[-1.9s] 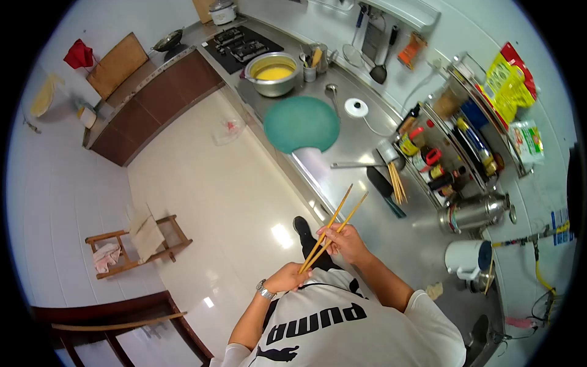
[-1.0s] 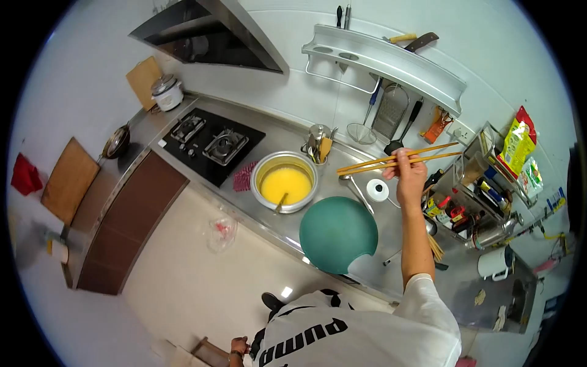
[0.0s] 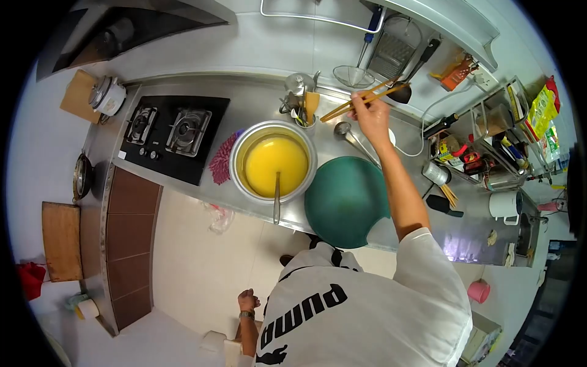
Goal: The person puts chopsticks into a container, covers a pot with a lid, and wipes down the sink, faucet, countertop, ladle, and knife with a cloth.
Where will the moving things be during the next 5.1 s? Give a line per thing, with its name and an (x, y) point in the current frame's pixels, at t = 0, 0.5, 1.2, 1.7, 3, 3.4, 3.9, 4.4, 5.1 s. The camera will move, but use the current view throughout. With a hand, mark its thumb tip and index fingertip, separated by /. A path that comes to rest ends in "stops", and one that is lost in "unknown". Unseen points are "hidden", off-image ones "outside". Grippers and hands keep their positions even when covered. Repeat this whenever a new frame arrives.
pair of long wooden chopsticks: (363, 101) (338, 94) (322, 93) (316, 97) (313, 97) (314, 102) stops
left hand: (251, 289)/(253, 291) (253, 290)/(256, 294) (254, 286)/(258, 291) (257, 282)/(259, 288) (229, 250)/(231, 255) (230, 248)/(231, 253) (239, 228)/(242, 233) (253, 185)/(257, 188) (255, 190)/(256, 187)
right hand: (354, 95)/(353, 97) (330, 92)/(330, 95) (316, 92)/(318, 95) (309, 108)/(316, 109) (309, 95)/(314, 99) (307, 101)/(315, 107) (314, 114)/(320, 113) (315, 160)/(314, 164) (298, 179)/(298, 178)

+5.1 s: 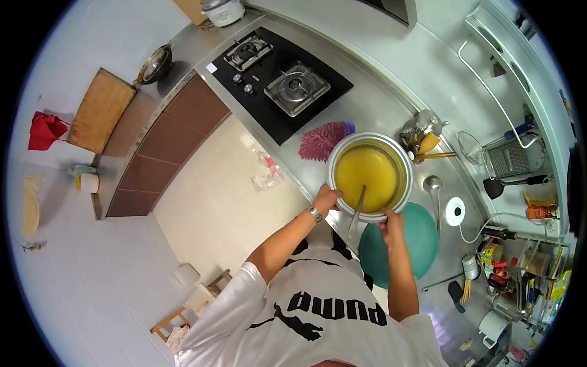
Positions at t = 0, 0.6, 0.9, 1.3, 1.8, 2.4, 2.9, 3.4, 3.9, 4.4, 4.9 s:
metal pot of yellow liquid: (369, 177) (356, 167) (335, 139) (329, 127) (338, 125) (333, 121) (328, 121) stops
left hand: (343, 193)/(344, 190) (327, 187)/(329, 188) (309, 160)/(309, 162) (302, 144)/(303, 144) (311, 130)/(314, 140) (292, 131)/(300, 143) (228, 198)/(245, 205) (212, 206)/(218, 208) (187, 192)/(192, 193) (150, 187)/(152, 188) (150, 187)/(151, 189)
right hand: (385, 209)/(384, 206) (379, 200)/(378, 194) (359, 169)/(362, 167) (353, 152)/(352, 152) (367, 155)/(360, 160) (375, 176)/(365, 178) (343, 202)/(334, 204) (261, 189)/(260, 193) (233, 171)/(233, 175) (176, 145)/(178, 148) (139, 70)/(143, 67)

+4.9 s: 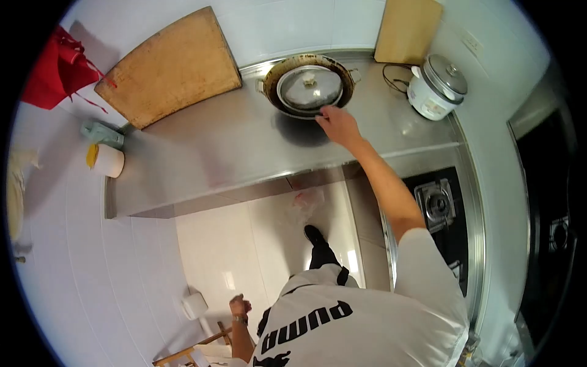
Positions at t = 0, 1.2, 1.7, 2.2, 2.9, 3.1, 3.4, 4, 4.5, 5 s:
steel lid with knob: (310, 88) (403, 175) (425, 330) (449, 349) (446, 338) (449, 342) stops
left hand: (240, 294)/(243, 298) (228, 266)/(225, 270) (253, 258)/(250, 262) (301, 294)/(297, 297) (318, 292)/(315, 296) (325, 282)/(321, 286) (357, 276)/(345, 283) (374, 336)/(367, 333) outside outside
right hand: (319, 117)/(325, 114) (419, 184)/(427, 175) (431, 347)/(439, 346) (455, 362)/(457, 362) (455, 350)/(458, 351) (457, 356)/(462, 358) outside outside outside outside

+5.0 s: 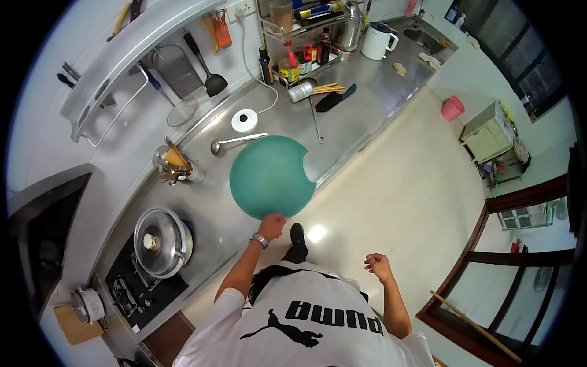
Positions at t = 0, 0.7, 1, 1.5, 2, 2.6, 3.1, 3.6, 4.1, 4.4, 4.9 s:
white cloth: (429, 61) (429, 61) (429, 61) (429, 61) (429, 61) (426, 54) (418, 79) (396, 105) (385, 110) (377, 105) (365, 117)
left hand: (286, 219)/(283, 226) (300, 178)/(301, 183) (352, 158)/(352, 163) (392, 128)/(390, 134) (392, 106)/(392, 111) (412, 100)/(412, 106) (415, 97)/(415, 103) (398, 96)/(393, 96) (386, 103)/(379, 102) (375, 95)/(368, 95) (371, 111)/(359, 106)
right hand: (369, 257)/(367, 259) (382, 196)/(379, 198) (418, 172)/(414, 175) (425, 134)/(421, 137) (426, 101)/(425, 100) (433, 59)/(432, 51) (418, 70)/(419, 73) (415, 96)/(407, 91) (405, 101)/(392, 92) (382, 83)/(373, 86) (386, 101)/(381, 103)

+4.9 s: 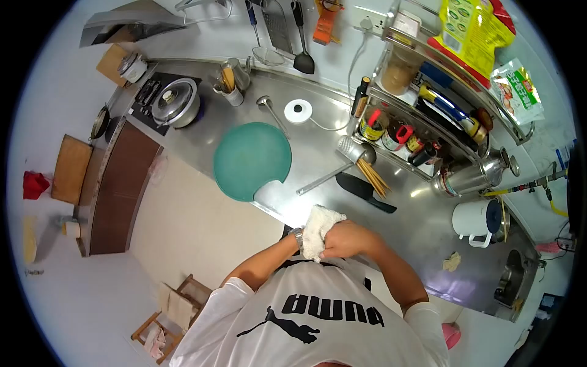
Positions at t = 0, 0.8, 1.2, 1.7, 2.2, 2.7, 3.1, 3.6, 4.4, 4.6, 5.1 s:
white cloth: (320, 230) (318, 207) (326, 245) (324, 227) (326, 186) (388, 283) (397, 358) outside outside outside (489, 357)
small steel ladle: (272, 115) (272, 115) (272, 113) (267, 114) (332, 176) (391, 284) (403, 365) outside outside outside (491, 360)
left hand: (336, 237)/(338, 219) (288, 136)/(286, 146) (280, 113)/(278, 122) (272, 114)/(273, 122) (311, 199)/(311, 203) (346, 285)/(334, 289) (381, 365)/(369, 364) outside outside outside (485, 361)/(477, 363)
right hand: (325, 249)/(327, 244) (322, 203)/(322, 201) (334, 242)/(329, 243) (329, 225)/(321, 228) (324, 185)/(324, 182) (399, 294)/(392, 283) outside/(403, 361) outside outside outside (491, 362)/(493, 359)

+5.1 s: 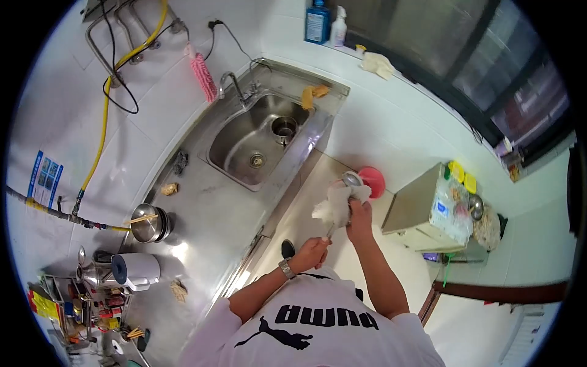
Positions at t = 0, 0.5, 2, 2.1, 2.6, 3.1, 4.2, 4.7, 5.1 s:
white cloth: (338, 205) (290, 169) (268, 129) (264, 123) (274, 101) (244, 88) (242, 93) (236, 82) (237, 89)
small steel ladle: (340, 207) (287, 158) (262, 119) (264, 117) (256, 119) (246, 128) (247, 125) (245, 128) (244, 131)
left hand: (326, 238)/(330, 249) (285, 157)/(291, 167) (242, 134)/(251, 146) (263, 129)/(272, 138) (267, 124)/(274, 132) (255, 133)/(264, 140) (257, 130)/(261, 136) (256, 134)/(260, 136) (255, 137)/(259, 139)
right hand: (351, 200)/(347, 193) (293, 173)/(294, 169) (269, 123)/(265, 126) (266, 119)/(262, 121) (273, 93)/(276, 100) (251, 87)/(245, 82) (243, 92)/(240, 91) (236, 88)/(235, 80) (237, 92)/(235, 85)

